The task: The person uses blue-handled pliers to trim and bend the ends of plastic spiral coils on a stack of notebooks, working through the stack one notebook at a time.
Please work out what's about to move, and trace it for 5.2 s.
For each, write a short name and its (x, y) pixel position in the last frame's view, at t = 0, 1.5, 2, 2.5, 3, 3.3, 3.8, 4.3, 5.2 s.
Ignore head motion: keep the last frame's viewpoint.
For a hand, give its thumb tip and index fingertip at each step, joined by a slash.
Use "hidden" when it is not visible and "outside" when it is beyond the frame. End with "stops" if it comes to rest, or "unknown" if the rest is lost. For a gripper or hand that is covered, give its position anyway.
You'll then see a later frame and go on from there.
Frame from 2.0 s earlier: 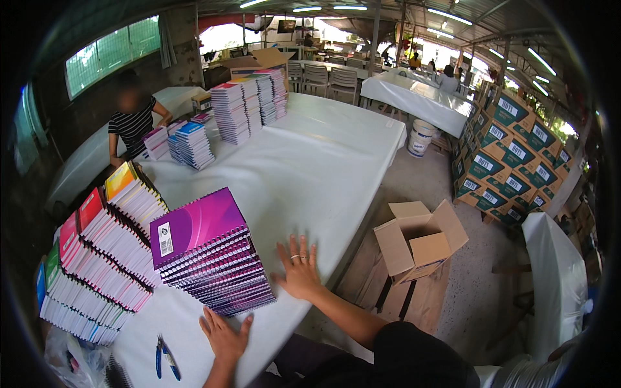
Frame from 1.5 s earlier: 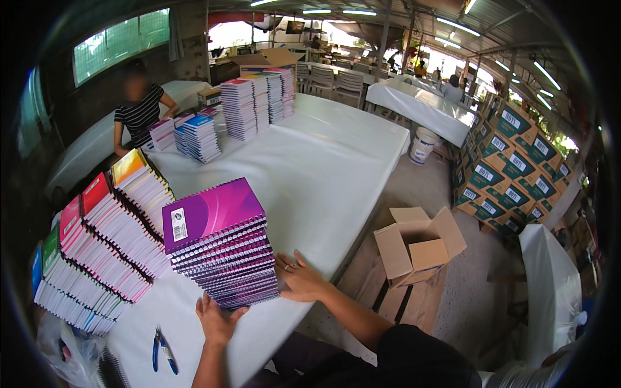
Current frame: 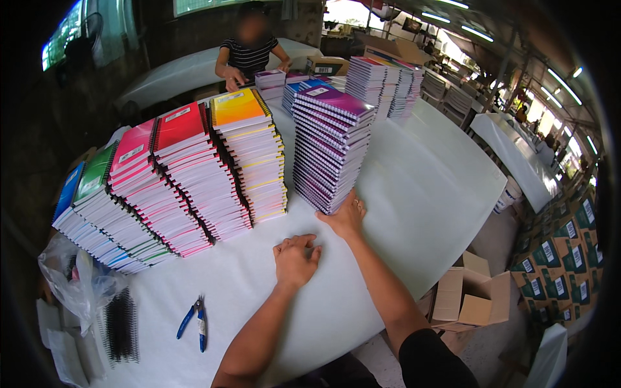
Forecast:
stack of purple spiral notebooks: (331, 145) (311, 138) stops
bundle of black spiral coils: (120, 325) (120, 325) (120, 325) (132, 313) (166, 302) (334, 263) (350, 169) hidden hidden
left hand: (317, 250)/(313, 239) (319, 247)/(315, 243) (273, 278)/(264, 261) (157, 322)/(119, 312) (185, 320)/(163, 304) (322, 291)/(301, 258) (351, 268)/(348, 253) (354, 274)/(352, 258) (327, 327)/(326, 298)
right hand: (319, 216)/(354, 188) (295, 206)/(331, 183) (319, 208)/(338, 176) (224, 354)/(204, 328) (247, 320)/(242, 288) (305, 262)/(299, 260) (334, 172)/(339, 172) (305, 158)/(306, 155) (334, 288)/(338, 260)

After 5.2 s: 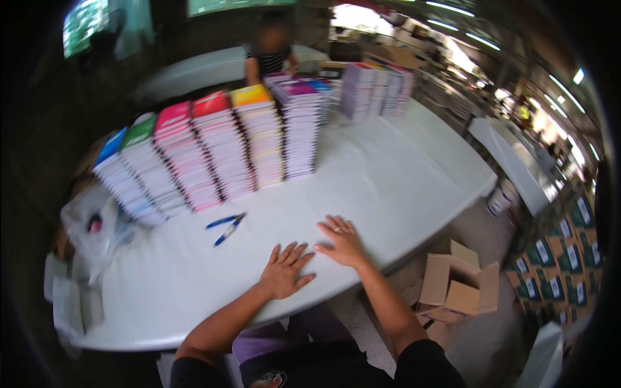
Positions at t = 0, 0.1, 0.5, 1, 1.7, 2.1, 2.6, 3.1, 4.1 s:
blue-handled pliers: (229, 225) (229, 225) (226, 226) (242, 251) (242, 251) (242, 251) (242, 251) (242, 251) (255, 246)
left hand: (310, 280)/(309, 253) (278, 281)/(271, 252) (230, 236)/(212, 215) (140, 249)/(139, 246) (111, 224)/(119, 214) (111, 223)/(118, 216) (120, 222)/(121, 210) (155, 228)/(152, 223) (235, 270)/(224, 253)
right hand: (317, 246)/(322, 224) (313, 250)/(319, 224) (269, 249)/(273, 222) (329, 183)/(340, 173) unknown

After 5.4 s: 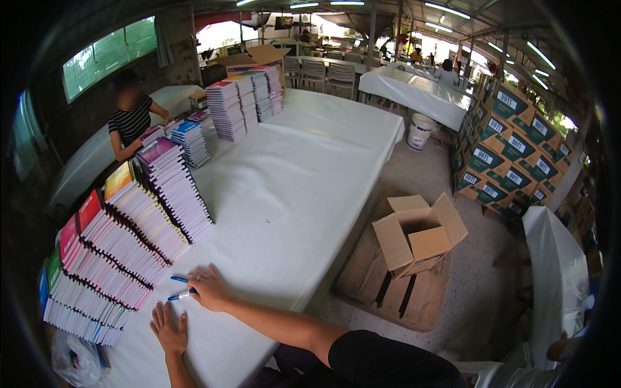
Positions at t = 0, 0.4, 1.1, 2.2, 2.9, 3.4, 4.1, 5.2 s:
blue-handled pliers: (185, 288) (185, 288) (185, 288) (185, 288) (185, 288) (182, 300) (188, 308) (200, 318)

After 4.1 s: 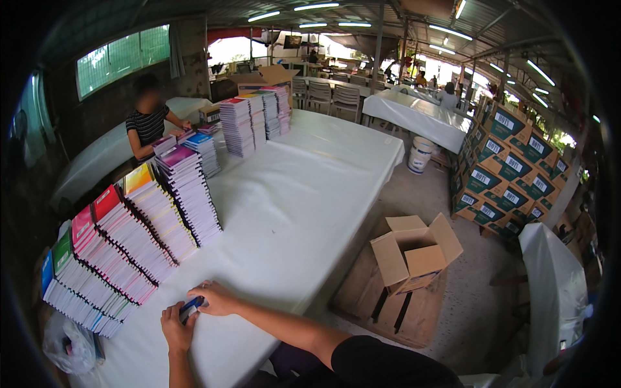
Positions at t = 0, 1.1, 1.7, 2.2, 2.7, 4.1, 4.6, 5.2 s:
blue-handled pliers: (192, 307) (203, 316) (216, 252) (216, 252) (216, 252) (216, 252) (214, 254) (244, 208)
left hand: (195, 317)/(182, 304) (211, 324)/(195, 318) (235, 305)/(215, 283) (229, 292)/(214, 277) (229, 292)/(216, 277) (230, 298)/(212, 281) (218, 288)/(207, 280) (215, 300)/(202, 290)
right hand: (201, 309)/(190, 293) (261, 310)/(255, 285) (218, 284)/(219, 262) unknown

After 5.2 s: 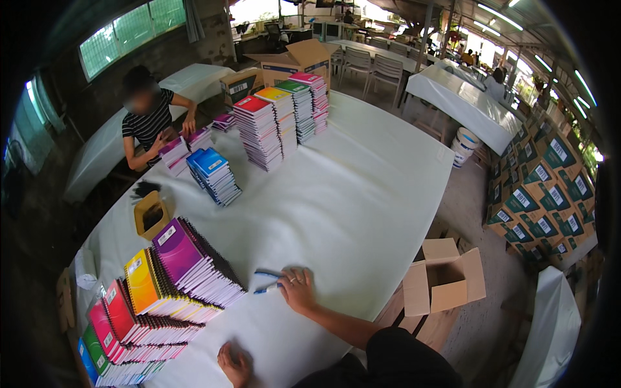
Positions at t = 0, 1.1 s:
blue-handled pliers: (271, 281) (235, 335)
left hand: (243, 353)/(229, 342) outside
right hand: (281, 286)/(282, 281) outside

